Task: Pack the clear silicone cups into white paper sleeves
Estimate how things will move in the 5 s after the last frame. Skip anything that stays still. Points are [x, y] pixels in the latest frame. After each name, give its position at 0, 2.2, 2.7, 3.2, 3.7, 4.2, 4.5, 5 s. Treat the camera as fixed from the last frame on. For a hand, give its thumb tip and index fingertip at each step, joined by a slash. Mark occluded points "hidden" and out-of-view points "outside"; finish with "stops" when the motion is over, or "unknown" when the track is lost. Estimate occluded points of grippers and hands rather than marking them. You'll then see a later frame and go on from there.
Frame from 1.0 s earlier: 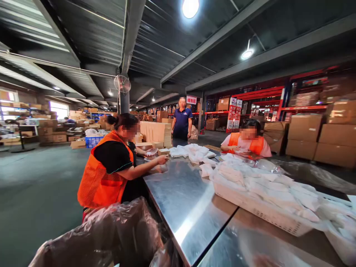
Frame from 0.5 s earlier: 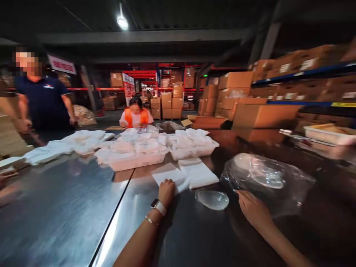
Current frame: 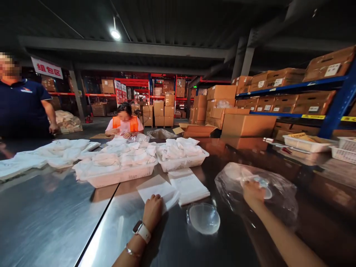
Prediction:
white paper sleeve: [157, 193] [169, 187] [181, 199] [203, 213] [205, 217] [203, 221] [208, 230] [211, 230]
left hand: [158, 204]/[161, 204] [182, 214]/[187, 206] [199, 234]/[209, 221] [189, 229]/[188, 221] [194, 232]/[193, 221] [194, 237]/[184, 215] [199, 266]/[196, 244] [197, 237]/[213, 225]
right hand: [239, 187]/[242, 185] [178, 209]/[172, 210] [185, 235]/[177, 230] [195, 226]/[192, 227] [196, 233]/[190, 237] [262, 240]/[258, 246] unknown

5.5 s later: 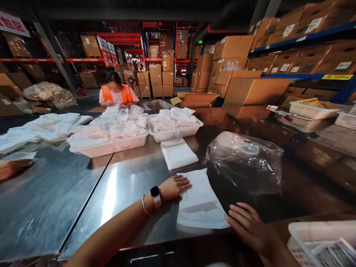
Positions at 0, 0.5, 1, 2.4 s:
white paper sleeve: [199, 199] [219, 205] [217, 217] [199, 204]
left hand: [185, 191]/[191, 187] [190, 196]/[193, 197] [188, 196]/[191, 194] [177, 193]/[178, 198]
right hand: [236, 220]/[225, 219] [218, 241]/[221, 231] [250, 235]/[250, 223] [224, 189]/[217, 194]

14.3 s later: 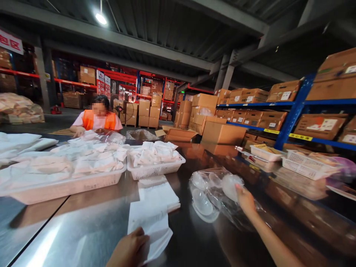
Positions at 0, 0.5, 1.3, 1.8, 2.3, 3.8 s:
white paper sleeve: [147, 225] [147, 225] [142, 221] [143, 220] [143, 222] [159, 226]
clear silicone cup: [232, 186] [223, 211] [195, 264] outside hidden hidden
clear silicone cup: hidden hidden [203, 263] [200, 263] [200, 263] outside
left hand: [143, 246]/[147, 251] [143, 241]/[147, 246] [137, 237]/[137, 243] [137, 239]/[140, 240] [137, 241]/[144, 242] [153, 253]/[157, 257]
right hand: [236, 183]/[233, 192] [213, 201]/[223, 211] outside outside unknown

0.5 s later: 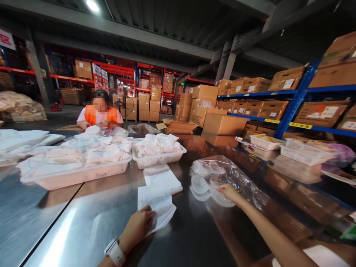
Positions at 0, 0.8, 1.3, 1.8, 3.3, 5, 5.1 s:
white paper sleeve: [155, 205] [150, 202] [151, 202] [151, 204] [165, 206] [170, 218] [170, 220]
clear silicone cup: [222, 194] [196, 232] [234, 237] hidden hidden hidden hidden
clear silicone cup: hidden [204, 232] [201, 232] [201, 232] [176, 240] hidden hidden
left hand: [152, 218]/[155, 222] [147, 214]/[147, 220] [147, 216]/[150, 217] [147, 217]/[152, 218] [161, 226]/[164, 229] [157, 249]/[154, 233] [158, 254]/[153, 233]
right hand: [213, 186]/[222, 194] [203, 250]/[196, 252] [240, 242]/[232, 235] unknown

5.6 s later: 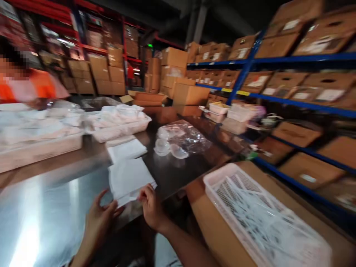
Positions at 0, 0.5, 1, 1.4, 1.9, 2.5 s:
white paper sleeve: [131, 179] [138, 186] [138, 186] [134, 193] [135, 201] [134, 201]
left hand: [121, 199]/[109, 188] [105, 215]/[112, 196] [130, 209]/[140, 196] [124, 222]/[135, 210] [117, 224]/[132, 213] [109, 210]/[116, 209]
right hand: [146, 188]/[143, 194] [220, 187]/[218, 180] [157, 188]/[147, 192] [158, 209]/[148, 203] [155, 207]/[147, 207] [149, 189]/[149, 192]

